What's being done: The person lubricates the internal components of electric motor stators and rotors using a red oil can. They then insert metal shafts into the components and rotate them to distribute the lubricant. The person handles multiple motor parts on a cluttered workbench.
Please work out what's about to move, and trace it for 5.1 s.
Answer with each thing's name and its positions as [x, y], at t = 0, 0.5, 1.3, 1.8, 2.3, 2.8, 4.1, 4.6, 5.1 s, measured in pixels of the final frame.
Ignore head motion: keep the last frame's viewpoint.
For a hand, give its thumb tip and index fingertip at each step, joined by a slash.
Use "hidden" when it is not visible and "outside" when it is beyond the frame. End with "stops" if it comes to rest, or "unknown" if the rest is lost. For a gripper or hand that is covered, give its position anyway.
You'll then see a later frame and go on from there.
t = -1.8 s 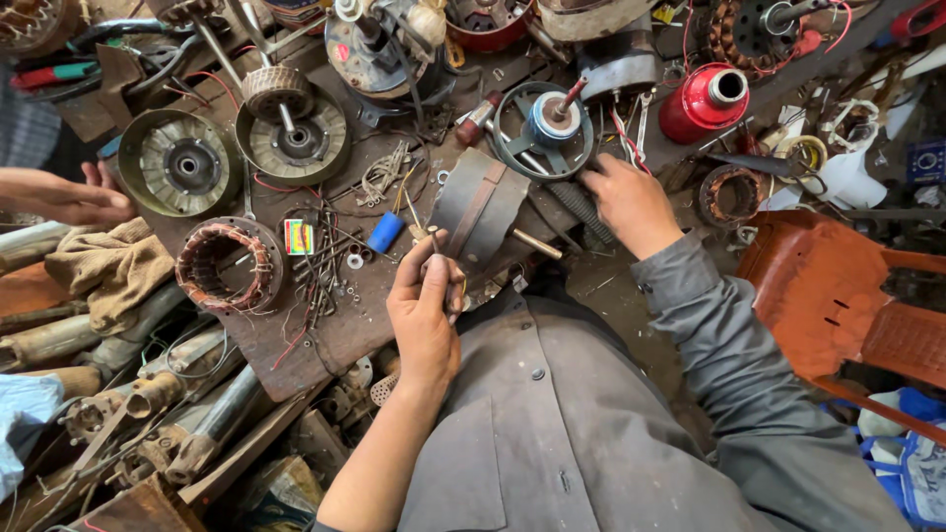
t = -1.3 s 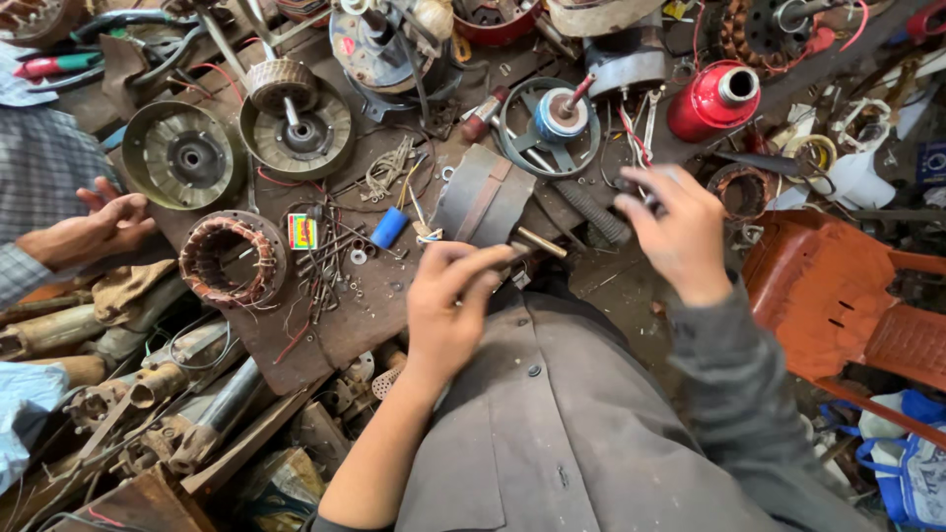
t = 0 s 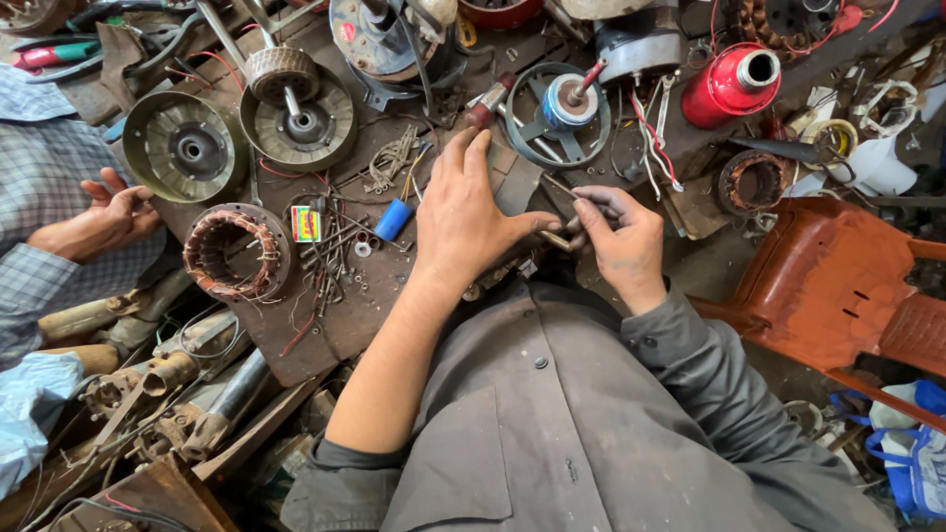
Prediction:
gray electric motor with shaft: [503, 189] [506, 190] [488, 201] [438, 222] [440, 227] [554, 245] [490, 260] [504, 287] [522, 282]
long thin metal bolt: [571, 195] [568, 187] [636, 200] [611, 177] hidden hidden hidden hidden hidden
left hand: [551, 221]/[478, 129] [553, 223]/[483, 129] [514, 240]/[445, 144] [417, 235]/[383, 166] [418, 269]/[359, 180] [574, 325]/[528, 277] [412, 275]/[475, 232] [413, 280]/[451, 207] [425, 290]/[460, 198]
right hand: [581, 202]/[578, 190] [580, 198]/[570, 183] [655, 223]/[656, 206] [609, 185]/[612, 168] [579, 204]/[608, 155] [570, 198]/[497, 187] [466, 345]/[479, 256] [514, 374]/[510, 299] [517, 366]/[543, 297]

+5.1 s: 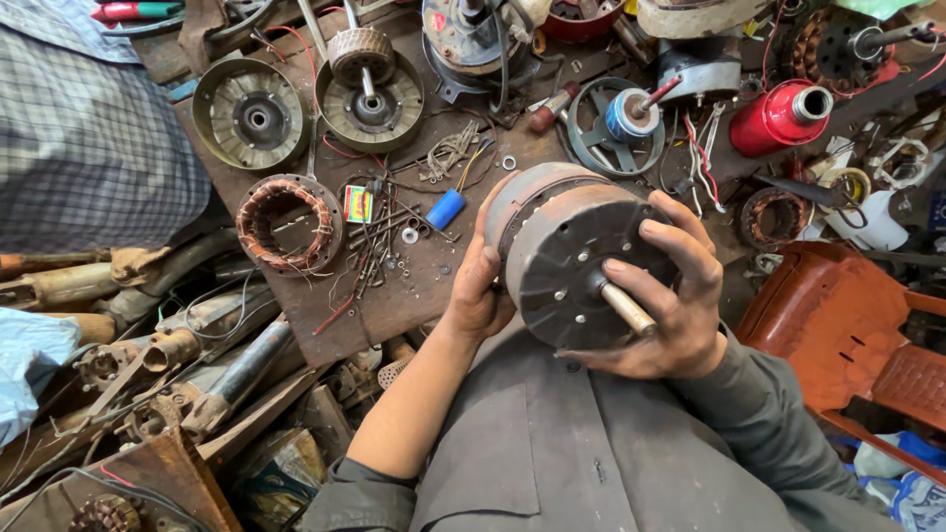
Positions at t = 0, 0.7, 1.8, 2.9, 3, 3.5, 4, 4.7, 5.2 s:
gray electric motor with shaft: [576, 259] [578, 258] [556, 253] [541, 259] [531, 259] [506, 218] [510, 203] [535, 197] [537, 198]
long thin metal bolt: hidden hidden hidden hidden hidden hidden [645, 193] [607, 231] [603, 242]
left hand: [485, 255]/[514, 178] [478, 254]/[515, 185] [458, 259]/[501, 190] [477, 286]/[498, 212] [495, 297]/[486, 213] [513, 248]/[454, 188] [530, 230]/[466, 172] [557, 227]/[497, 152] [559, 230]/[501, 156]
right hand: [561, 340]/[608, 267] [549, 340]/[611, 273] [602, 343]/[661, 207] [589, 281]/[610, 203] [571, 287]/[591, 205] [665, 207]/[673, 200] [655, 204]/[671, 205] [647, 253]/[664, 253] [646, 261]/[664, 261]

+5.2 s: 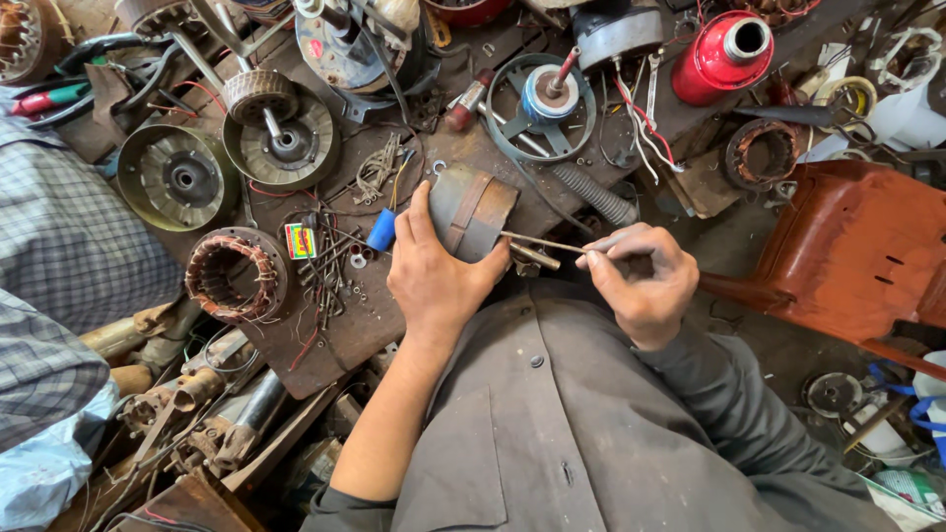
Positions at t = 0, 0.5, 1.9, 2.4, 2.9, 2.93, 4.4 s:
gray electric motor with shaft: [471, 213] [471, 214] [473, 216] [471, 212] [474, 216] [474, 214] [517, 232]
long thin metal bolt: [548, 244] [546, 248] [515, 234] [423, 193] [420, 186] [421, 181] hidden
left hand: [504, 239]/[423, 181] [503, 237]/[422, 181] [507, 250]/[417, 183] [504, 255]/[417, 195] [495, 252]/[434, 181] [491, 254]/[437, 180] [525, 262]/[498, 188]
right hand: [597, 256]/[614, 254] [587, 267]/[601, 269] [519, 229]/[521, 250] [509, 234]/[533, 210] [601, 161]/[599, 147] [600, 161]/[598, 147] [535, 192]/[526, 184]

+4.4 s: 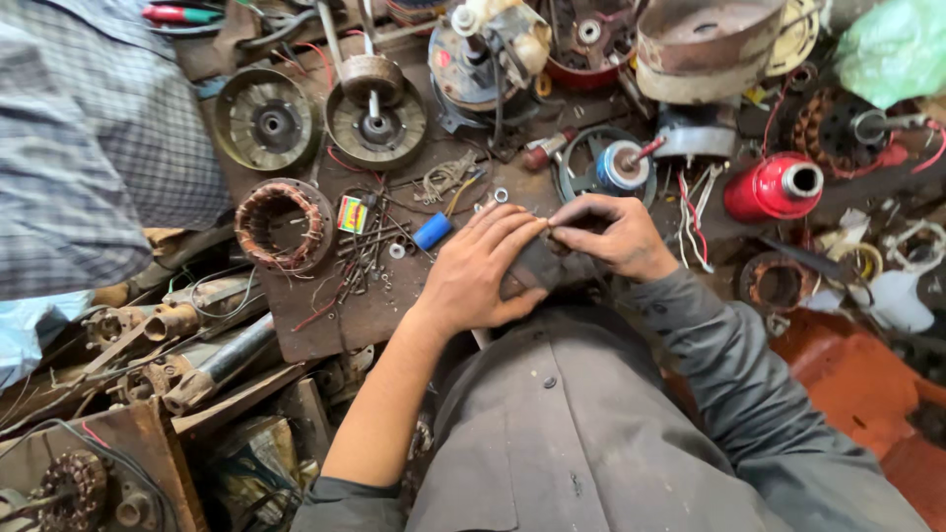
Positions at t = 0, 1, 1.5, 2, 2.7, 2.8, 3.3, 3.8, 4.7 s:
gray electric motor with shaft: [544, 263] [521, 266] [505, 271] [503, 276] stops
small metal nut: [550, 225] [558, 230] [554, 251] [550, 251] [554, 248] [553, 248] [549, 246] [551, 247] hidden
left hand: [541, 292]/[540, 219] [529, 297]/[523, 244] [474, 219]/[504, 235] [462, 227]/[495, 250] stops
right hand: [564, 234]/[558, 225] [572, 230]/[563, 224] [563, 254]/[571, 243] [562, 251]/[561, 245] [562, 243]/[560, 245] [561, 239]/[561, 249] [558, 249]/[560, 236] [562, 241]/[556, 238] [552, 234]/[559, 259]

